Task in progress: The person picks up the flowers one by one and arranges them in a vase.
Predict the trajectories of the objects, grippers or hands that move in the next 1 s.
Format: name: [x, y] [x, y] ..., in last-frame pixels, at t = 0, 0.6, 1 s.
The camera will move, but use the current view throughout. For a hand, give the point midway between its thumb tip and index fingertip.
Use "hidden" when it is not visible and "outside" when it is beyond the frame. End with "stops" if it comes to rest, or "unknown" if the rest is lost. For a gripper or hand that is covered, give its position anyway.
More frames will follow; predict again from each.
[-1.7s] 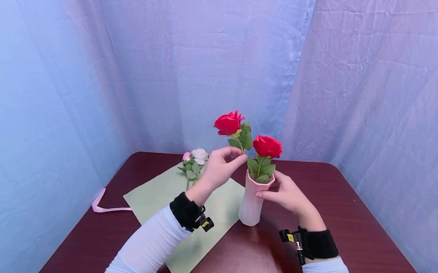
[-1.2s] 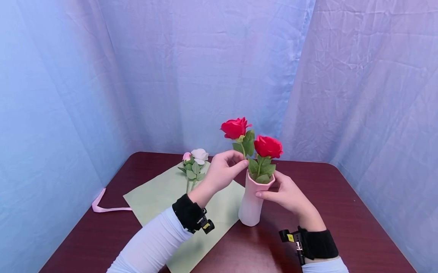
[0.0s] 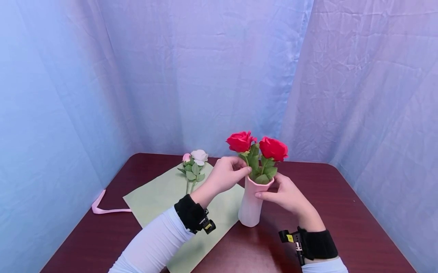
left hand: [250, 170] [247, 168] [237, 160]

